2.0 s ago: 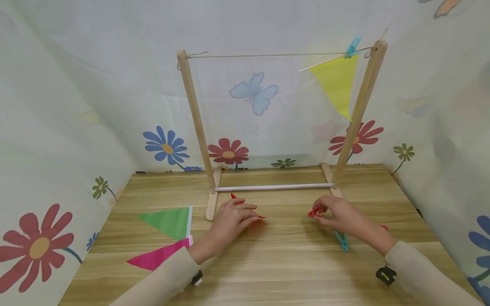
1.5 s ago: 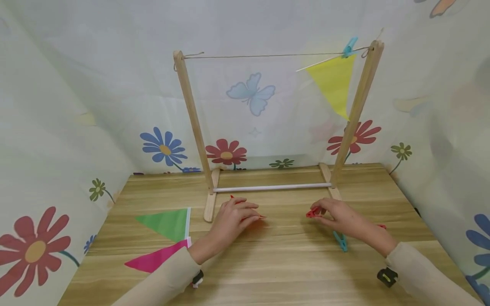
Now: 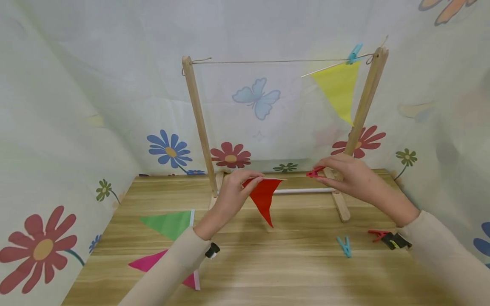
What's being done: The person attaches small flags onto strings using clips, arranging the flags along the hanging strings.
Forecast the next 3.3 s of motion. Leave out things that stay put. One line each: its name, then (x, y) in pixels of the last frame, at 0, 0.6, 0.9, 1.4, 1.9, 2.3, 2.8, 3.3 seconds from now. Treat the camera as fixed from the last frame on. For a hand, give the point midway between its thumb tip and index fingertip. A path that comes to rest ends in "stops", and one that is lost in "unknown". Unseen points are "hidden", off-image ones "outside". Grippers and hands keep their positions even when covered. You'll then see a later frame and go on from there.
red triangular flag: (264, 196) (268, 187) (271, 184) (281, 175) (285, 165) (287, 162) (279, 162) (282, 144)
red clothespin: (315, 173) (312, 159) (312, 155) (312, 138) (310, 129) (312, 128) (309, 126) (315, 109)
left hand: (259, 178) (264, 169) (266, 164) (268, 152) (268, 142) (269, 138) (259, 138) (263, 118)
right hand: (309, 175) (309, 162) (307, 158) (307, 142) (305, 134) (306, 132) (304, 131) (312, 114)

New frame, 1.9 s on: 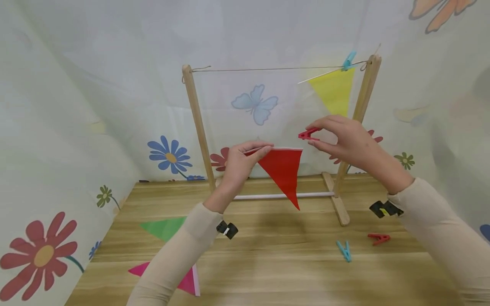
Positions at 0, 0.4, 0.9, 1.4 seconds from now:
red triangular flag: (283, 169) (286, 167) (278, 167) (280, 149)
red clothespin: (308, 134) (309, 133) (306, 131) (311, 115)
left hand: (267, 147) (267, 143) (258, 144) (262, 124)
right hand: (303, 139) (304, 137) (301, 136) (309, 119)

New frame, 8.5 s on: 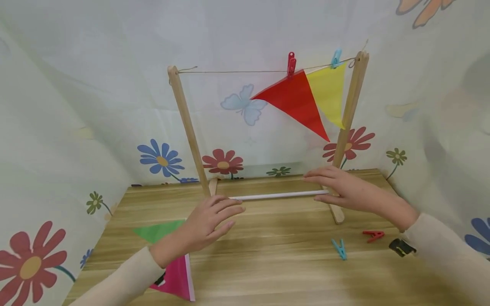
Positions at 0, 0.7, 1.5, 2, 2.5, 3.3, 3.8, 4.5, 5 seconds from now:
light blue clothespin: (340, 249) (340, 249) (340, 249) (340, 249) (340, 249) (340, 249) (338, 250) (327, 245) (326, 244)
green triangular flag: (159, 231) (159, 231) (159, 231) (159, 231) (159, 231) (159, 231) (159, 231) (171, 235) (172, 232)
left hand: (236, 213) (234, 225) (231, 245) (226, 253) (212, 262) (187, 272) (191, 270) (194, 267) (195, 266)
right hand: (303, 190) (312, 198) (319, 219) (323, 229) (322, 234) (324, 240) (326, 240) (321, 239) (322, 237)

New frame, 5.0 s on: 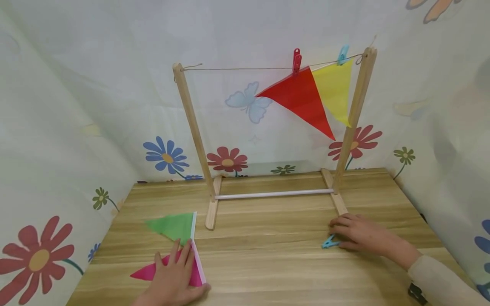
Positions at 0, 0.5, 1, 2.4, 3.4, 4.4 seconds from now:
pink triangular flag: (181, 268) (179, 262) (177, 259) (189, 248) (199, 244) (237, 225)
light blue clothespin: (331, 243) (331, 243) (331, 243) (327, 237) (322, 231) (317, 209)
left hand: (200, 262) (198, 265) (195, 269) (191, 250) (190, 240) (211, 211)
right hand: (326, 236) (326, 236) (326, 236) (324, 233) (320, 226) (316, 207)

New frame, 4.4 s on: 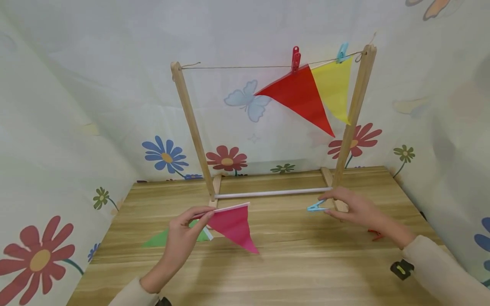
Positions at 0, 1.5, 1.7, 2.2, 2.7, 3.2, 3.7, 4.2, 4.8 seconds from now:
pink triangular flag: (234, 224) (239, 205) (240, 205) (245, 200) (249, 196) (252, 196) (254, 188) (258, 174) (265, 156)
light blue clothespin: (316, 207) (315, 179) (314, 177) (314, 174) (314, 174) (314, 175) (313, 171) (301, 153) (290, 147)
left hand: (210, 210) (212, 191) (214, 190) (219, 185) (225, 180) (228, 178) (231, 170) (235, 157) (245, 138)
right hand: (316, 205) (318, 180) (316, 178) (314, 174) (315, 173) (314, 176) (315, 171) (302, 153) (293, 146)

